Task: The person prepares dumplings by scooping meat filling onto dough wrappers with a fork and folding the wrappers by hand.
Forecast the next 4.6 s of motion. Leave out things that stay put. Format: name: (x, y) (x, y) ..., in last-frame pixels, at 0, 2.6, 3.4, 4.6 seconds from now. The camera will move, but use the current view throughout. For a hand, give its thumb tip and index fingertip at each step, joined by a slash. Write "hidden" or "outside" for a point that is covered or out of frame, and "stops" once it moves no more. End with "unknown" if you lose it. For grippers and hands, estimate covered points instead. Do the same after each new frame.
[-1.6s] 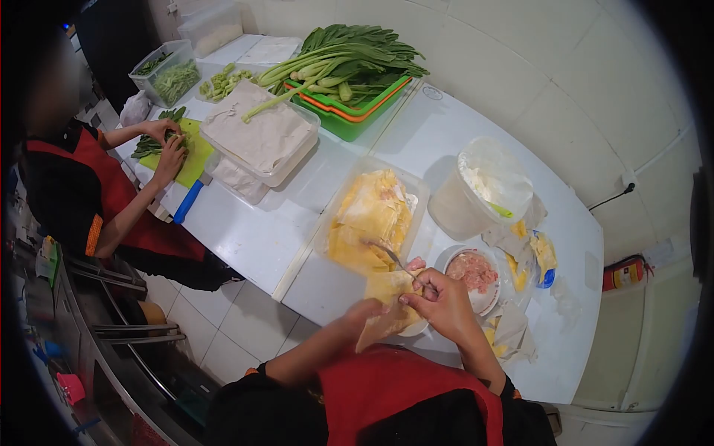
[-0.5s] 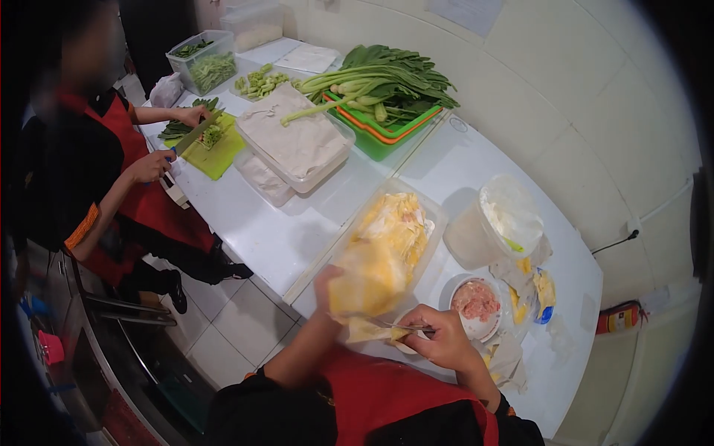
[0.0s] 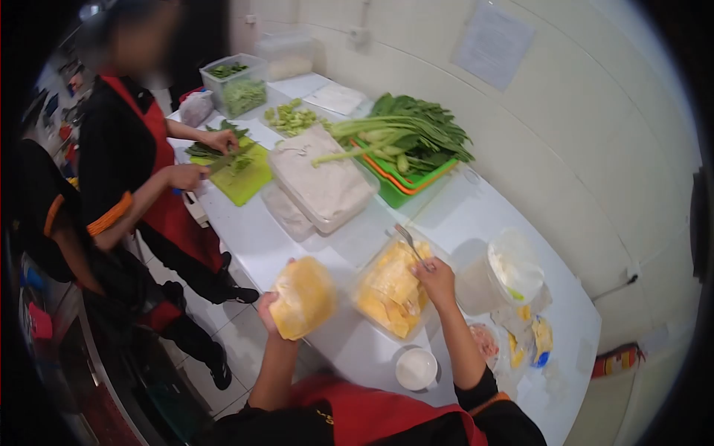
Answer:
metal fork: (414, 248) hidden (494, 328) (480, 369)
stack of yellow dough wrappers: (301, 298) hidden (361, 312) (364, 313)

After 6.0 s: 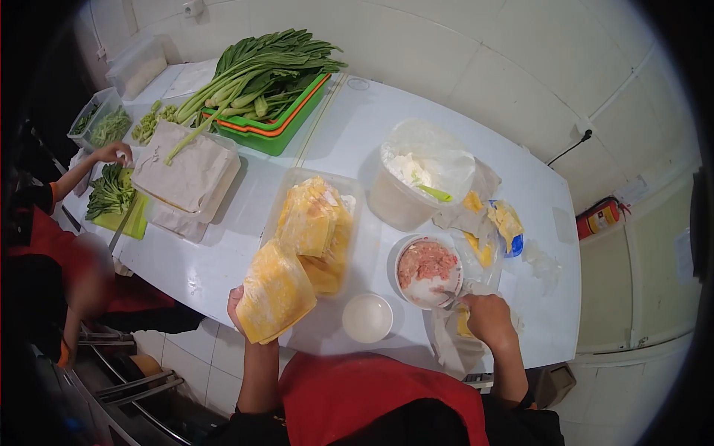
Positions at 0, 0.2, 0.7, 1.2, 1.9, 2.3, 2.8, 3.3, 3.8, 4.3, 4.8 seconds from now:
metal fork: (452, 294) (442, 305) (449, 303) (455, 305) (454, 292) (439, 298) (404, 303) (404, 301) (399, 252) (416, 249) (389, 284)
stack of yellow dough wrappers: (274, 292) (273, 293) (275, 293) (273, 292) (274, 293) (285, 303) (330, 318) (337, 326) (341, 323) (327, 317) (325, 319)
small lump of minced meat: hidden (420, 299) (430, 300) (434, 299) (435, 285) (416, 289) (366, 295) (366, 305) (364, 296) (347, 292) (346, 296)
left hand: (238, 288)/(258, 273) (237, 289)/(257, 273) (240, 288)/(259, 270) (238, 288)/(258, 271) (238, 290)/(256, 274) (253, 291)/(280, 272) (300, 319)/(344, 281) (312, 327)/(354, 297) (301, 316)/(349, 288) (307, 325)/(339, 269) (314, 333)/(342, 267)
right hand: (474, 311)/(463, 303) (466, 316)/(452, 309) (473, 311)/(460, 305) (476, 310)/(463, 305) (476, 309)/(464, 301) (462, 310)/(450, 302) (429, 313)/(411, 304) (443, 301)/(421, 293) (394, 288)/(388, 281) (387, 277)/(389, 275) (360, 302)/(364, 297)

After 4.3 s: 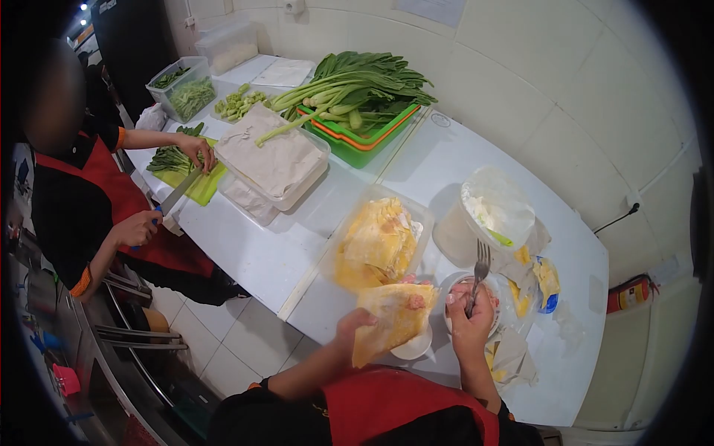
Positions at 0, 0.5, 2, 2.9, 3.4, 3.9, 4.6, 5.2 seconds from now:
metal fork: (477, 279) (450, 302) (407, 299) (423, 358) (378, 216) (369, 214) (317, 379) (512, 409)
stack of yellow dough wrappers: (390, 319) (389, 321) (382, 321) (347, 297) (240, 291) (217, 328) (297, 417) outside
yellow dumpling wrapper with filling: (395, 314) (395, 316) (393, 317) (408, 343) (375, 244) (376, 243) (380, 233) (380, 233)
left hand: (375, 321)/(409, 282) (381, 329)/(412, 280) (377, 312)/(393, 300) (314, 275)/(344, 253) (210, 290)/(224, 253) (187, 332)/(198, 295) (268, 421)/(294, 372) outside/(441, 433)
right hand: (448, 297)/(449, 297) (421, 313)/(426, 309) (405, 318)/(418, 307) (435, 353)/(424, 341) (380, 247)/(386, 241) (381, 241)/(387, 225) (323, 406)/(313, 393) (475, 433)/(478, 427)

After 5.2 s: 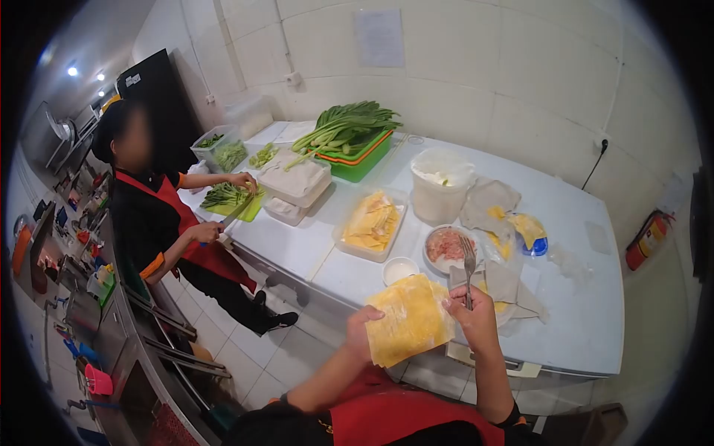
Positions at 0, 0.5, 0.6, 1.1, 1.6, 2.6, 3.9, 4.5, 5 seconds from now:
metal fork: (469, 273) (441, 259) (420, 251) (333, 210) (304, 203) (408, 204) (360, 210) (357, 225) (370, 214)
stack of yellow dough wrappers: (408, 320) (390, 307) (372, 299) (301, 269) (283, 245) (365, 231) (348, 229) (340, 221) (346, 225)
left hand: (374, 311)/(408, 295) (363, 305)/(392, 284) (348, 298)/(375, 277) (281, 273)/(303, 260) (265, 245)/(287, 232) (354, 232)/(374, 232) (336, 215)/(354, 210) (323, 206)/(350, 205) (338, 217)/(358, 217)
right hand: (445, 303)/(448, 299) (417, 284)/(426, 276) (399, 279)/(407, 274) (317, 239)/(320, 227) (299, 224)/(302, 217) (388, 220)/(396, 217) (361, 212)/(364, 208) (360, 215)/(360, 210) (363, 219)/(357, 210)

